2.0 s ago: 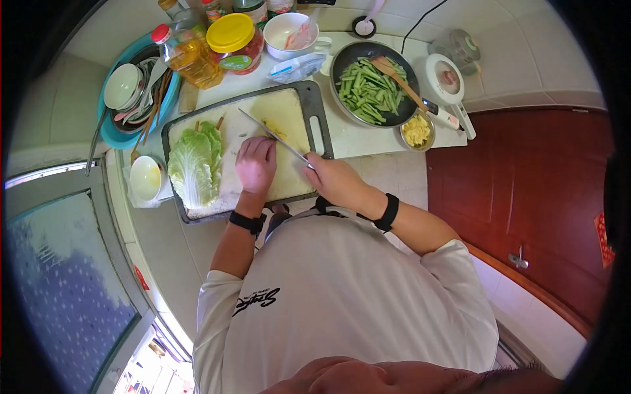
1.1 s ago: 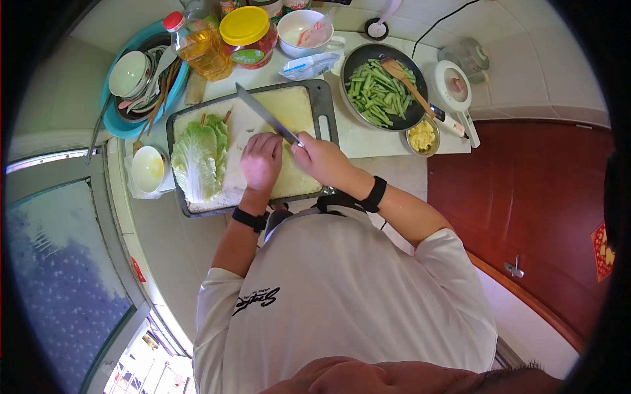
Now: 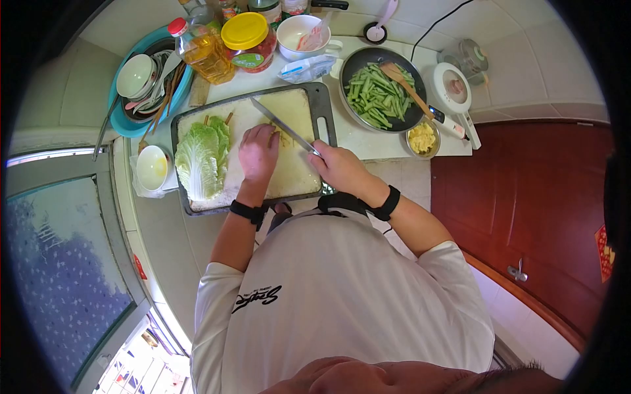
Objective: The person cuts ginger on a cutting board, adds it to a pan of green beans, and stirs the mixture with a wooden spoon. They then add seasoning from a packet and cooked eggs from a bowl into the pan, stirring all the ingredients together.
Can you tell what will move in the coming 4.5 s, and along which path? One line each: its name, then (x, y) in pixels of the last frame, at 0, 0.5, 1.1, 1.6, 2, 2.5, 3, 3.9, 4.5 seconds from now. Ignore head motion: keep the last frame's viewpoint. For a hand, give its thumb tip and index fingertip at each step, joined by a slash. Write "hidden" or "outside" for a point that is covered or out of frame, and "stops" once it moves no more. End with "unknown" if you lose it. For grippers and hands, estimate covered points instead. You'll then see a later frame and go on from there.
cleaver with black handle: (287, 128) (288, 126) (292, 124) (301, 124) (304, 125) (304, 124) (302, 124) (286, 129) (303, 123)
left hand: (277, 134)/(272, 128) (276, 137)/(275, 135) (285, 142)/(284, 139) (284, 148)/(284, 142) (279, 158)/(275, 154) (280, 150)/(272, 146) (277, 137)/(273, 137) (274, 128)/(268, 132) (290, 139)/(284, 142)
right hand: (310, 158)/(317, 154) (311, 158)/(320, 155) (313, 155)/(321, 155) (321, 156)/(327, 157) (324, 157)/(329, 157) (324, 157)/(330, 156) (324, 157)/(330, 157) (308, 162)/(314, 157) (323, 157)/(328, 154)

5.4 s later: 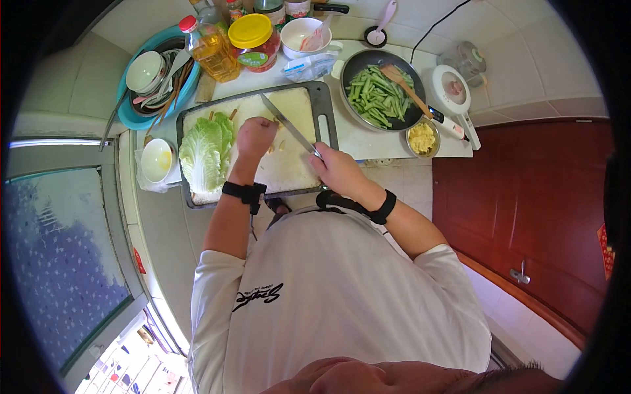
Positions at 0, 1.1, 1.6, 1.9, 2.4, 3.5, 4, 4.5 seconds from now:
cleaver with black handle: (291, 127) (273, 106) (280, 119) (281, 119) (286, 126) (285, 124) (268, 108) (276, 126)
ginger slices: (278, 126) (279, 130) (280, 128) (279, 129) (281, 129) (281, 130) (278, 137) (277, 140)
left hand: (278, 123)/(271, 128) (274, 128)/(272, 131) (277, 124)/(273, 131) (277, 126)/(273, 130) (276, 127)/(273, 130) (274, 121)/(274, 129) (274, 125)/(276, 132) (270, 141)/(263, 142)
right hand: (312, 158)/(320, 156) (294, 139)/(301, 136) (302, 151)/(309, 147) (303, 152)/(310, 147) (310, 160)/(317, 155) (308, 156)/(315, 152) (288, 139)/(298, 135) (300, 156)/(309, 152)

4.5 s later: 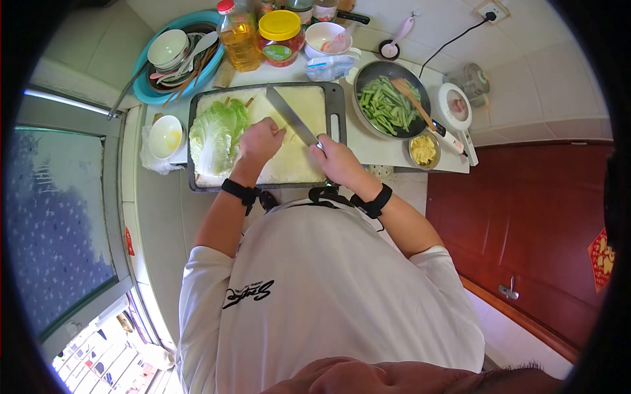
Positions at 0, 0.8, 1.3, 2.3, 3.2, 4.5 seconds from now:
cleaver with black handle: (293, 117) (304, 112) (315, 110) (310, 111) (300, 123) (291, 116)
ginger slices: (289, 133) (288, 134) (289, 120) (293, 124) (285, 128) (289, 132)
left hand: (283, 133)/(275, 134) (278, 140)/(276, 136) (283, 129)/(278, 130) (293, 145)/(288, 146) (283, 132)/(278, 130) (284, 130)/(279, 131)
right hand: (313, 148)/(320, 147) (321, 147)/(327, 144) (330, 147)/(337, 147) (327, 148)/(333, 146) (318, 156)/(324, 153) (308, 151)/(317, 150)

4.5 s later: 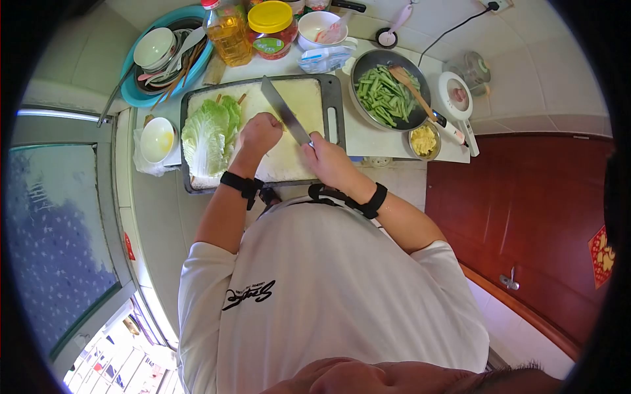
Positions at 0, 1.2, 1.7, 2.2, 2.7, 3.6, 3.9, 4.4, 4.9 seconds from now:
cleaver with black handle: (286, 112) (291, 134) (299, 141) (295, 142) (303, 107) (310, 120) (289, 141) (308, 142) (299, 98)
ginger slices: (285, 126) (289, 116) (291, 117) (294, 115) (397, 104) stops
left hand: (279, 125)/(275, 127) (272, 120)/(271, 118) (290, 123)/(288, 120) (296, 120)/(291, 115) (242, 106)/(241, 104) (258, 119)/(256, 102) (260, 123)/(257, 105) (293, 120)/(281, 99) (316, 121)/(314, 101)
right hand: (305, 148)/(314, 146) (313, 153)/(320, 144) (321, 159)/(326, 148) (317, 161)/(322, 150) (330, 139)/(339, 133) (327, 158)/(337, 160) (310, 174)/(321, 175) (317, 173)/(311, 183) (307, 162)/(301, 174)

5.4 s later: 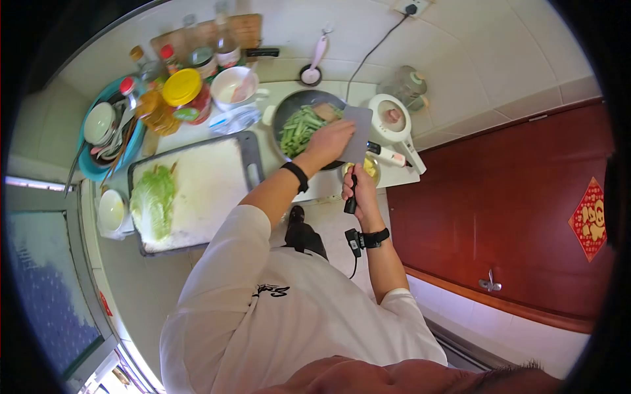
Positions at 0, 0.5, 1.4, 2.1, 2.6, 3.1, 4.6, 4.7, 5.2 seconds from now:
cleaver with black handle: (357, 137) (374, 137) (204, 182) stops
wooden spatula: (326, 113) (326, 113) (326, 113) (353, 117) (342, 126) (351, 131) (326, 125) (330, 131) (342, 126)
blue and white seasoning packet: (235, 120) (235, 120) (235, 120) (235, 120) (235, 120) (235, 120) (208, 156) (213, 155) (217, 144)
left hand: (347, 138)/(351, 131) (325, 117)/(323, 102) (174, 202)/(189, 165) (279, 173)/(271, 163) (221, 160)/(201, 153) (242, 136)/(215, 141) (220, 167)/(199, 168) (219, 167)/(196, 167) (216, 158)/(212, 159)
right hand: (359, 163)/(350, 172) (375, 170)/(369, 179) (278, 188)/(284, 176) (372, 123)/(371, 118) (352, 130)/(351, 126) (366, 139)/(365, 137) (338, 133)/(338, 133) (344, 138)/(343, 137) (355, 128)/(356, 128)

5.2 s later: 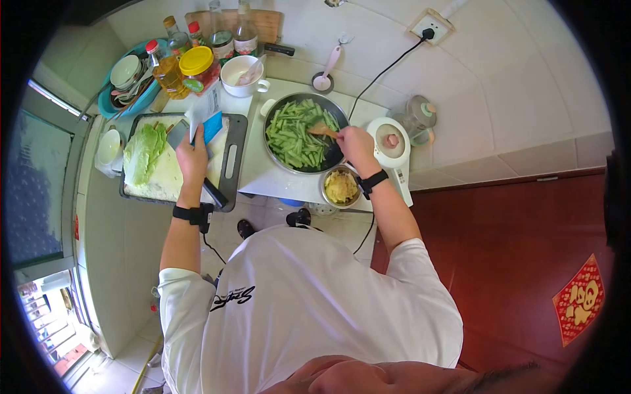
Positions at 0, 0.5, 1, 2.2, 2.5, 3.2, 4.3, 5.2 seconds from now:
wooden spatula: (328, 133) (340, 142) (349, 156) (354, 158) (358, 154) (360, 153) (365, 146) (350, 158)
blue and white seasoning packet: (205, 115) (278, 125) (285, 130) (280, 130) (290, 121) (298, 119) (277, 137) (270, 130)
left hand: (200, 127)/(199, 128) (269, 131)/(259, 135) (274, 135)/(264, 137) (269, 139)/(264, 141) (278, 129)/(272, 130) (286, 125)/(280, 126) (270, 150)/(265, 148) (254, 134)/(250, 137)
right hand: (341, 138)/(342, 139) (350, 157)/(350, 153) (354, 169)/(356, 166) (360, 171)/(361, 166) (366, 168)/(365, 164) (368, 166)/(367, 162) (372, 155)/(372, 151) (359, 168)/(361, 165)

